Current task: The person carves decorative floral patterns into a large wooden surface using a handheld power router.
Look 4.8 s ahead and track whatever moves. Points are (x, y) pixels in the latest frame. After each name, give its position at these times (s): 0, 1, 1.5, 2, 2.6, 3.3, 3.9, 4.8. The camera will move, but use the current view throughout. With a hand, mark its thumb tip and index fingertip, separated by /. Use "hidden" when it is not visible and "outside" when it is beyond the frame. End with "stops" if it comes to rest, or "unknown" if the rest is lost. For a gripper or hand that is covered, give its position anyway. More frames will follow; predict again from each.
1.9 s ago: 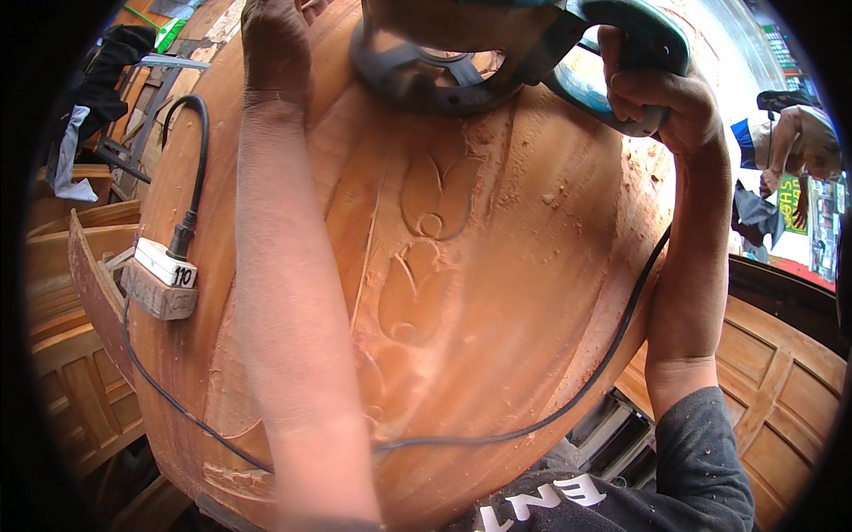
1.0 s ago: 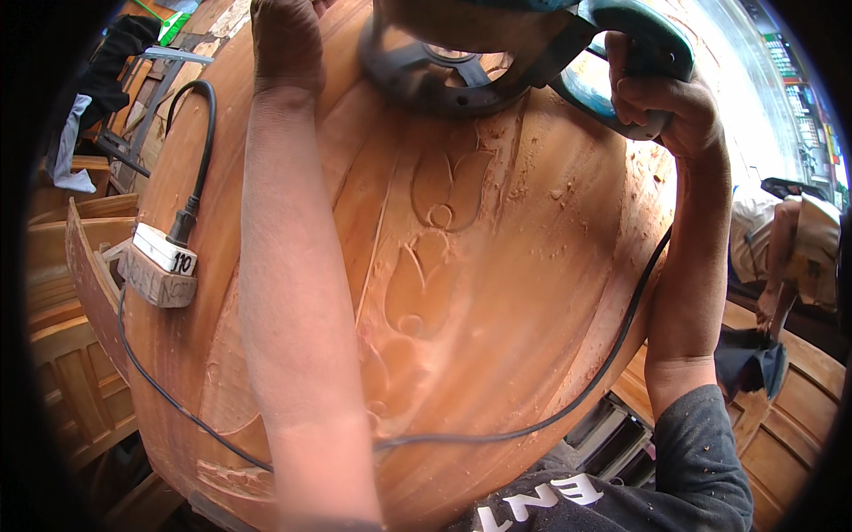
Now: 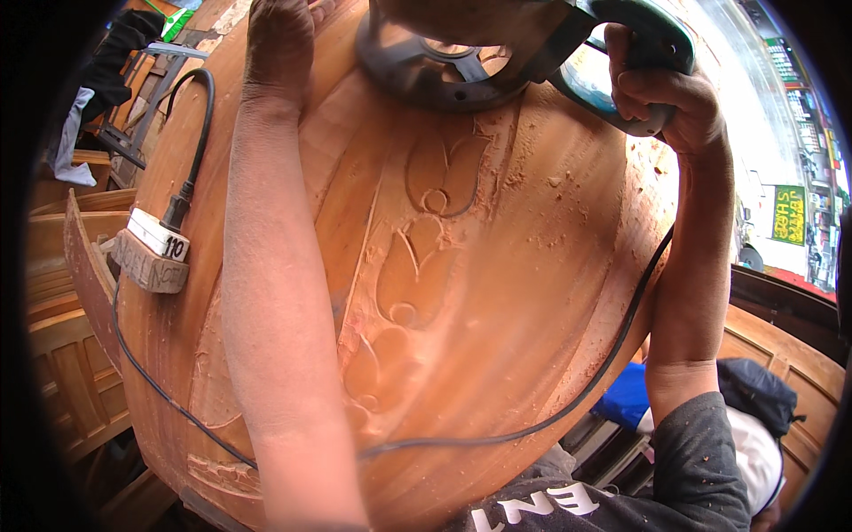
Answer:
teal handheld power router: (479, 28) (466, 35) (459, 41) (467, 47) (465, 52) (459, 59) (451, 60) (461, 70)
left hand: outside outside outside outside outside outside (189, 31)/outside (202, 7)/outside
right hand: (633, 81)/(619, 69) (627, 89)/(598, 57) (626, 92)/(595, 57) (629, 102)/(609, 75) (635, 102)/(594, 52) (632, 103)/(590, 49) (633, 102)/(588, 45) (634, 113)/(592, 56)

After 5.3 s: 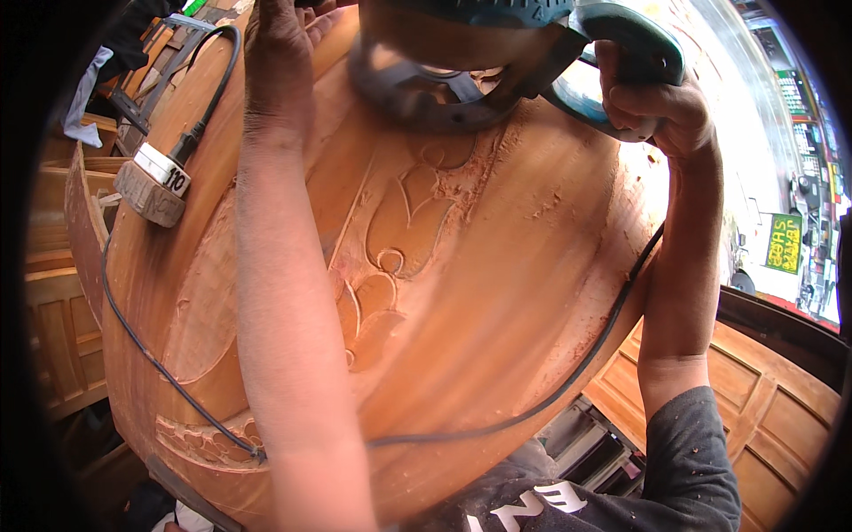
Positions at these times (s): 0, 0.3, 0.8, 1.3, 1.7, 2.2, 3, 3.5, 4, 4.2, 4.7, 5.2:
teal handheld power router: (470, 47) (470, 50) (466, 50) (463, 51) (470, 54) (467, 57) (466, 62) (472, 64) (463, 63) (473, 67) (464, 62) (460, 63)
left hand: outside outside outside outside outside outside outside outside (201, 3)/outside outside outside (267, 22)/outside
right hand: (628, 100)/(592, 53) (626, 98)/(591, 50) (628, 100)/(591, 55) (625, 104)/(590, 58) (631, 108)/(596, 62) (629, 110)/(606, 75) (631, 113)/(610, 76) (634, 115)/(613, 81) (632, 116)/(598, 68) (636, 118)/(597, 64) (631, 117)/(586, 53) (633, 121)/(573, 40)

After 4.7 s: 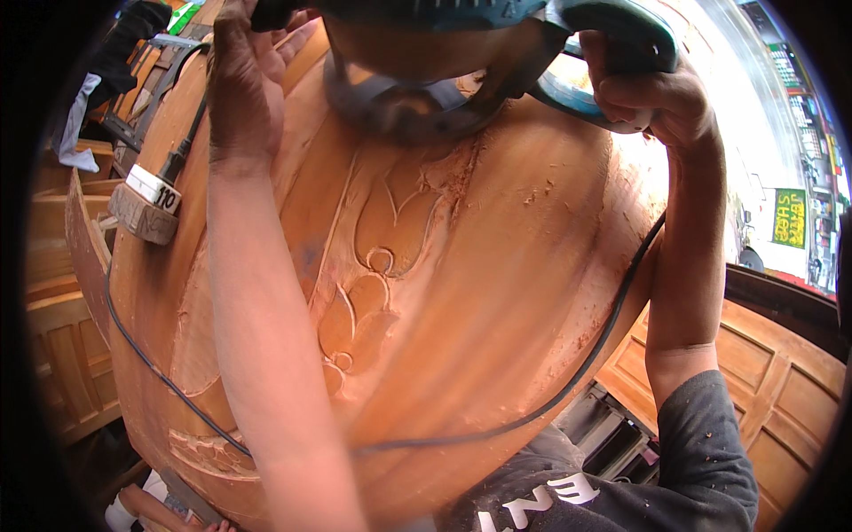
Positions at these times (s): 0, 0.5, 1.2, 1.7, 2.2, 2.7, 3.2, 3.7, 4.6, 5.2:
teal handheld power router: (442, 51) (438, 51) (453, 55) (455, 52) (442, 62) (442, 63) (436, 63) (425, 80) (421, 70) (429, 58)
left hand: (217, 5)/outside (244, 33)/(237, 3) outside (200, 19)/outside (185, 27)/outside (224, 6)/outside outside (198, 16)/outside (195, 15)/outside (213, 12)/outside
right hand: (622, 91)/(568, 29) (624, 94)/(553, 18) (632, 93)/(583, 30) (636, 83)/outside (625, 96)/(567, 11) (624, 94)/(570, 14) (611, 91)/(556, 9) (617, 85)/(561, 1) (606, 77)/outside (606, 85)/(555, 32)

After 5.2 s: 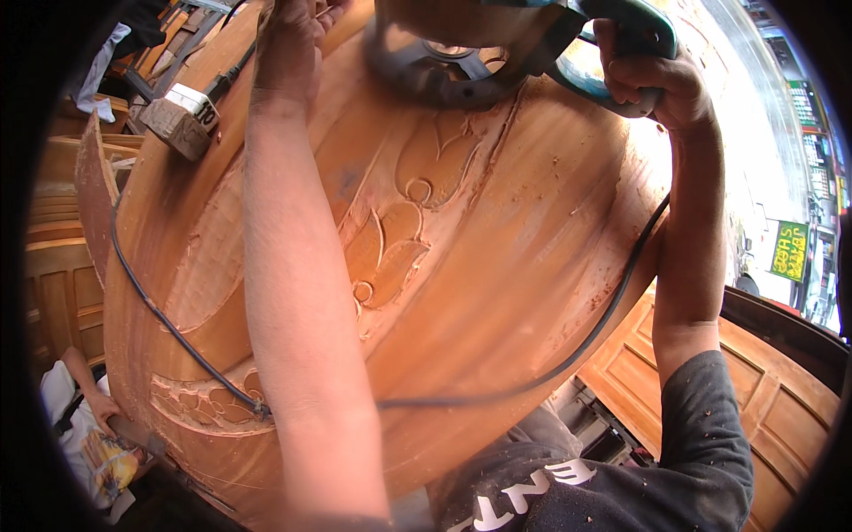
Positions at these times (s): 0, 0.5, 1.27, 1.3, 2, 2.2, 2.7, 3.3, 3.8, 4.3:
teal handheld power router: (479, 28) (478, 30) (468, 32) (473, 33) (484, 40) (479, 40) (474, 47) (463, 48) (460, 52) (463, 55)
left hand: outside outside outside outside outside outside outside (224, 3)/outside outside outside
right hand: (627, 72)/(587, 24) (628, 74)/(581, 14) (628, 73)/(587, 31) (627, 73)/(586, 32) (640, 81)/(582, 12) (645, 77)/(581, 10) (648, 87)/(583, 12) (627, 78)/(570, 10) (628, 81)/(582, 34) (626, 89)/(590, 46)

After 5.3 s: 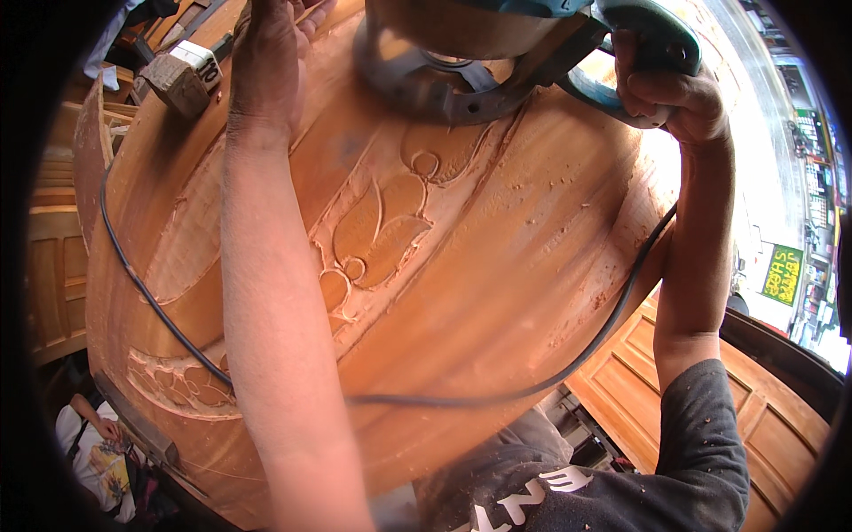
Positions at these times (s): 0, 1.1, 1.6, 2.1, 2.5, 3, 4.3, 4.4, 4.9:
teal handheld power router: (481, 39) (480, 48) (468, 45) (473, 50) (483, 55) (477, 55) (482, 66) stops
left hand: outside outside outside outside outside (223, 5)/outside outside (192, 19)/outside (223, 3)/outside
right hand: (664, 78)/(598, 14) (643, 94)/(615, 57) (634, 91)/(599, 49) (640, 97)/(603, 51) (651, 100)/(603, 37) (643, 98)/(608, 56) (646, 105)/(598, 28) (653, 107)/(597, 23) (647, 110)/(610, 66)

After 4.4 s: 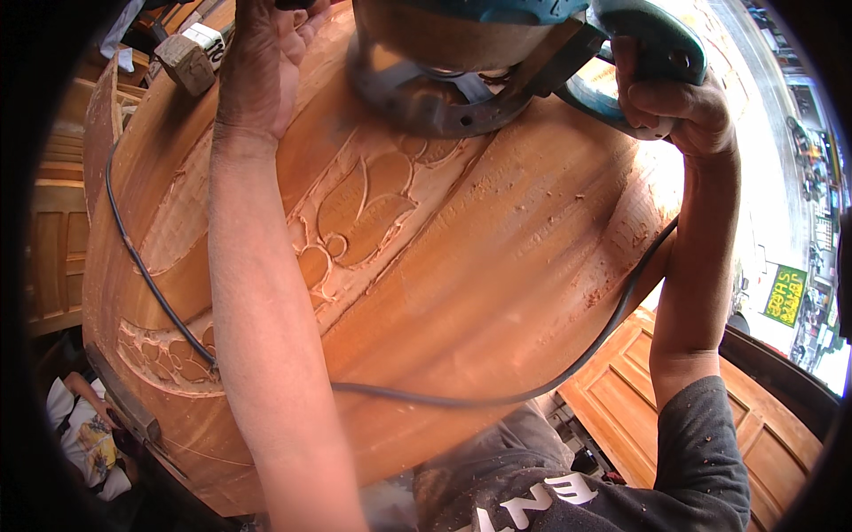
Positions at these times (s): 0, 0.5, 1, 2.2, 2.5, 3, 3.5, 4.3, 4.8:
teal handheld power router: (475, 49) (478, 52) (469, 52) (466, 61) (475, 52) (473, 49) (455, 54) (448, 68) (448, 70)
left hand: outside outside (185, 22)/outside outside outside outside (166, 50)/outside (185, 24)/outside (201, 31)/outside
right hand: (654, 94)/(597, 13) (650, 101)/(612, 57) (669, 109)/(599, 16) (635, 97)/(602, 51) (651, 98)/(624, 61) (642, 95)/(614, 60) (633, 95)/(600, 53) (635, 98)/(608, 61) (634, 102)/(604, 63)

